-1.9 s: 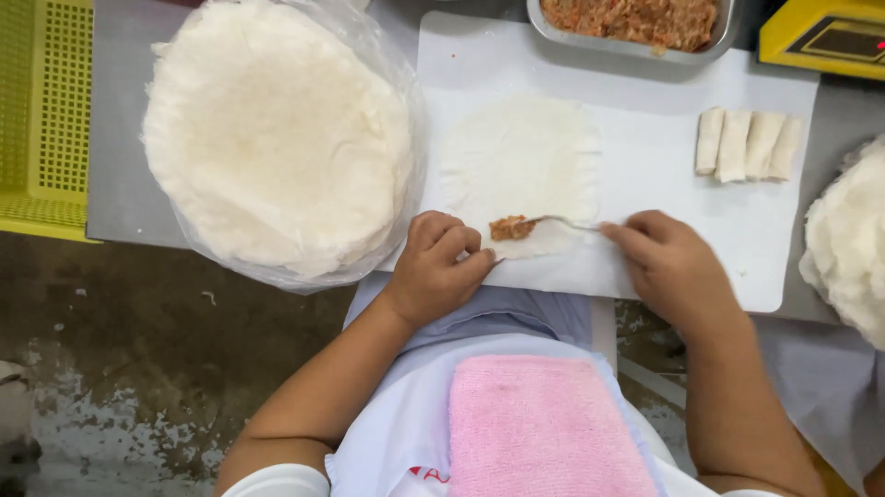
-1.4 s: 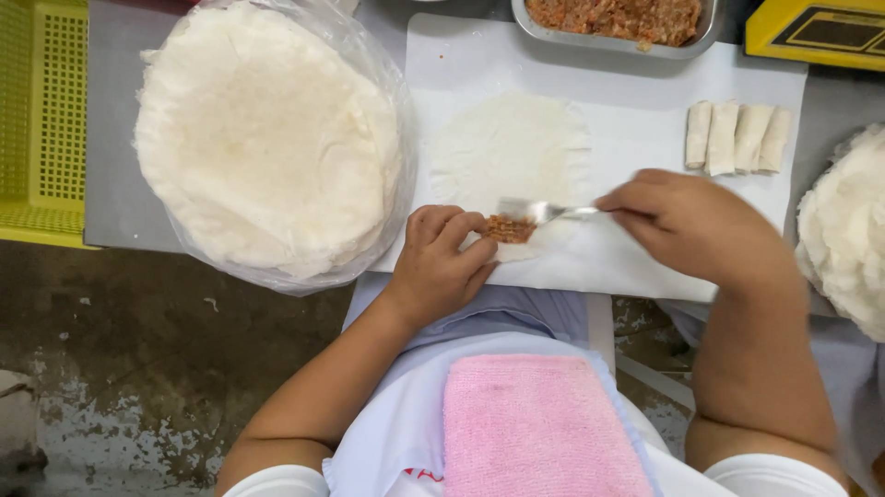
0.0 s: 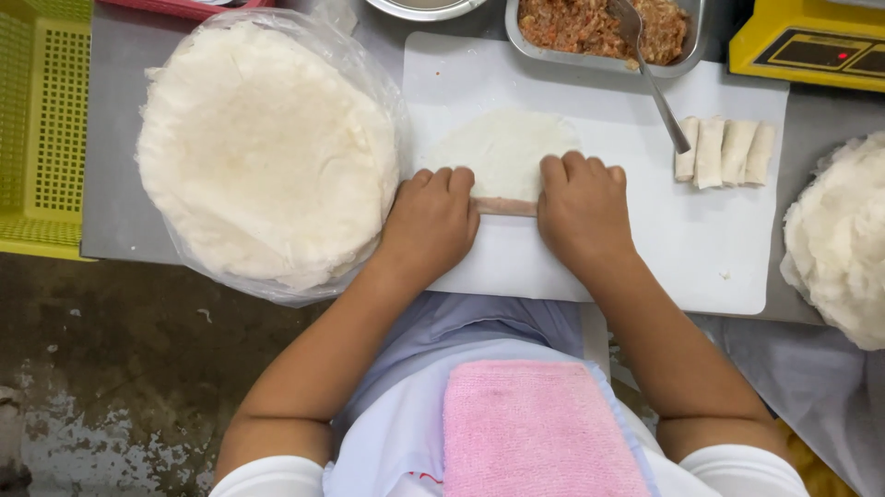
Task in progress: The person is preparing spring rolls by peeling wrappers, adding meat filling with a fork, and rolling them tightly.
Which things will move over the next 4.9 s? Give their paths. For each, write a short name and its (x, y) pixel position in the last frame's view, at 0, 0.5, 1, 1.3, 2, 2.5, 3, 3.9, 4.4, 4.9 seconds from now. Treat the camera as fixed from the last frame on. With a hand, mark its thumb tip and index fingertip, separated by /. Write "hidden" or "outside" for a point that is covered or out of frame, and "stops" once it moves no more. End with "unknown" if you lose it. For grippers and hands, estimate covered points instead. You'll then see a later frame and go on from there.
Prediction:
spring roll wrapper: (503, 173) (503, 167) (522, 165) (525, 166) (507, 161) (509, 150) (503, 191) (499, 197) stops
left hand: (470, 201)/(463, 194) (462, 228)/(446, 205) (473, 205)/(477, 193) (489, 214)/(498, 203) (498, 206)/(506, 193) (502, 169)/(498, 168) (497, 223)/(497, 209) (492, 231)/(494, 215) (487, 228)/(497, 214) (485, 227)/(488, 221)
right hand: (555, 185)/(550, 182) (499, 217)/(477, 197) (519, 212)/(503, 191) (555, 227)/(536, 201) (519, 216)/(515, 207) (526, 159)/(531, 133) (528, 171)/(529, 162) (579, 142)/(517, 151) (536, 181)/(465, 162) (542, 190)/(478, 166)

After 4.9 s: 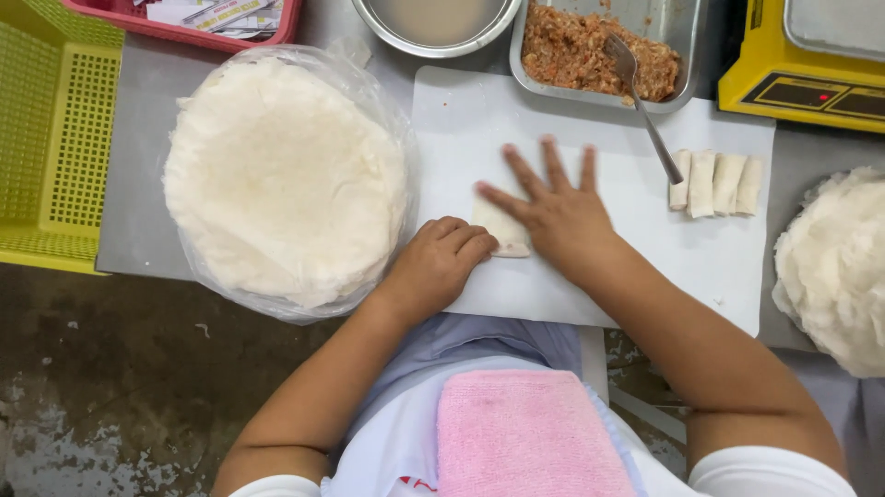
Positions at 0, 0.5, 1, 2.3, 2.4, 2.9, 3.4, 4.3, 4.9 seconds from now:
spring roll wrapper: (503, 228) (508, 219) (507, 211) (575, 224) (699, 184) (754, 170) stops
spring roll wrapper: hidden hidden hidden hidden hidden (289, 183) (292, 189) (319, 182) (587, 172)
left hand: (490, 250)/(492, 244) (492, 222)/(489, 223) (486, 201)/(482, 205) (349, 206)/(344, 188) (262, 187)/(220, 159) (193, 195)/(186, 190) (226, 207)/(222, 214) (300, 192)/(249, 167) (339, 186)/(307, 136)
right hand: (545, 215)/(483, 191) (521, 241)/(512, 239) (522, 218)/(519, 218) (592, 237)/(592, 214) (690, 212)/(712, 195) (639, 184)/(640, 169) (332, 299)/(326, 244) (341, 164)/(330, 154) (644, 103)/(578, 137)

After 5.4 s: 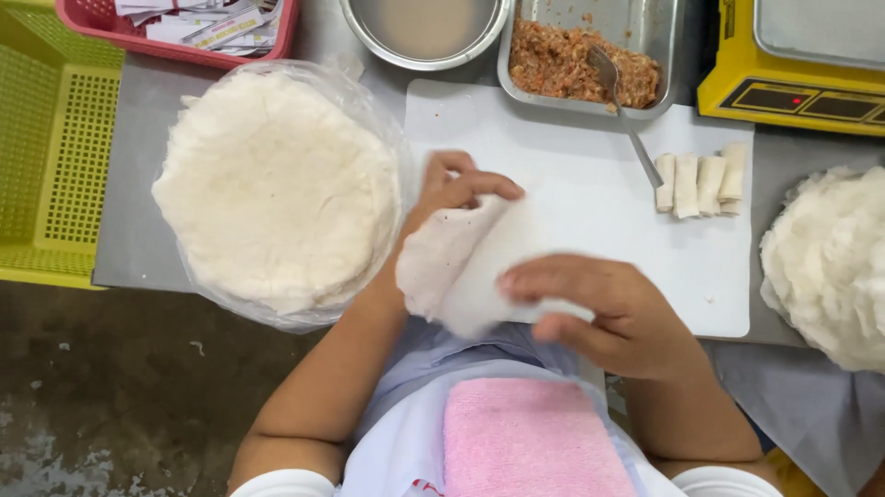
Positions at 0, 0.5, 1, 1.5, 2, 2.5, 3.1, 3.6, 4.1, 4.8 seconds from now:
metal fork: (624, 117) (624, 117) (624, 117) (647, 54) (633, 100) (588, 252) (577, 263) (664, 87) (638, 111) (638, 111)
spring roll wrapper: (470, 265) (553, 223) (507, 225) (507, 225) (507, 225) (507, 225) (504, 220) (515, 205) (502, 212) (504, 206)
left hand: (498, 209)/(518, 186) (508, 216)/(508, 179) (497, 295)/(504, 292) (498, 297)/(502, 298) (496, 297)/(506, 287) (484, 282)/(491, 293) (492, 275)/(496, 285) (501, 243)/(493, 233) (494, 269)/(493, 254) (475, 236)/(470, 235)
right hand: (537, 325)/(511, 266) (597, 206)/(597, 182) (594, 244)/(580, 231) (710, 113)/(677, 77) (663, 106)/(654, 97) (628, 271)/(612, 259) (626, 276)/(602, 263) (671, 103)/(682, 128) (528, 267)/(533, 264) (510, 236)/(511, 219)

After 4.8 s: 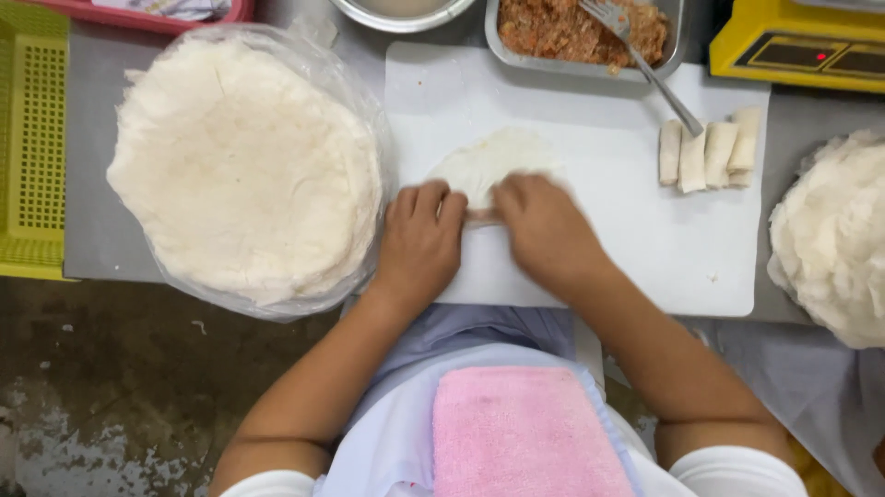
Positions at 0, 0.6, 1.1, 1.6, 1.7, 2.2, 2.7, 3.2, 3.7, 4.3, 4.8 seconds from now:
spring roll wrapper: (495, 175) (514, 176) (506, 171) (498, 171) (497, 168) (488, 210) (484, 232) (490, 235) (488, 238) (493, 236) (492, 245)
left hand: (463, 210)/(458, 208) (480, 225)/(490, 217) (489, 216)/(497, 208) (491, 198)/(490, 195) (489, 185)/(488, 182) (482, 237)/(486, 224) (455, 260)/(480, 248) (471, 261)/(480, 253) (470, 266)/(483, 257) stops
right hand: (503, 207)/(503, 189) (548, 227)/(535, 208) (517, 233)/(503, 219) (514, 203)/(517, 196) (513, 187)/(515, 178) (472, 164)/(464, 119) (504, 129)/(454, 67) (554, 204)/(487, 201) (546, 208)/(477, 181) (577, 228)/(514, 194) (531, 223)/(459, 194)

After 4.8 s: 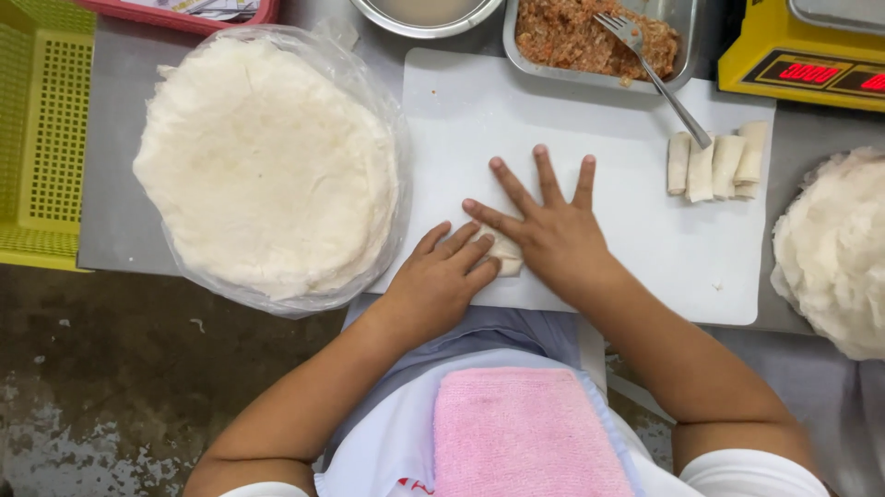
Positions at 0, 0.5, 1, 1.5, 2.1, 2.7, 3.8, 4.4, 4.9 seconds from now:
spring roll wrapper: (502, 251) (499, 241) (501, 236) (503, 231) (506, 223) (514, 208) (741, 165) (732, 166) (732, 166)
left hand: (474, 270)/(496, 264) (481, 272)/(492, 256) (492, 264)/(490, 248) (491, 234)/(489, 228) (492, 221)/(484, 218) (503, 188)/(497, 191) (224, 211)/(213, 195) (214, 234)/(185, 215) (203, 243)/(187, 234)
right hand: (541, 231)/(471, 201) (585, 251)/(526, 224) (499, 269)/(501, 251) (507, 240)/(510, 237) (518, 238)/(515, 228) (543, 190)/(546, 201) (754, 195)/(740, 174) (721, 220)/(686, 197) (394, 254)/(377, 231)

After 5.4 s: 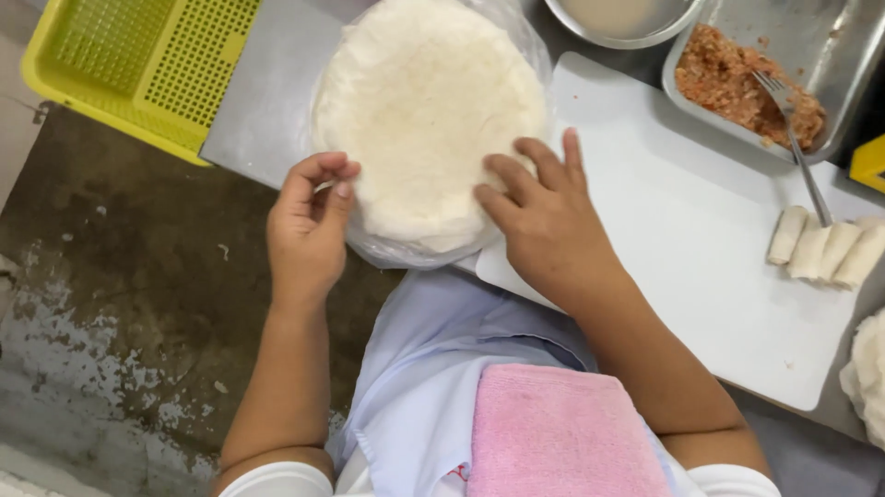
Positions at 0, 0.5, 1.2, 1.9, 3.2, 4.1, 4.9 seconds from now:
metal fork: (795, 146) (795, 146) (795, 146) (795, 146) (795, 146) (785, 62) (726, 234)
spring roll wrapper: (429, 121) (429, 120) (432, 121) (441, 108) (649, 238) (607, 229) (621, 235)
left hand: (346, 181)/(337, 160) (358, 195)/(328, 159) (368, 194)/(364, 166) (388, 164)/(357, 121) (579, 227)/(607, 192) (627, 323)/(661, 263) (563, 280)/(570, 290)
right hand: (489, 200)/(476, 194) (411, 220)/(413, 218) (420, 188)/(408, 191) (434, 131)/(426, 114) (717, 163)/(714, 140) (824, 108)/(814, 75) (736, 257)/(729, 235)

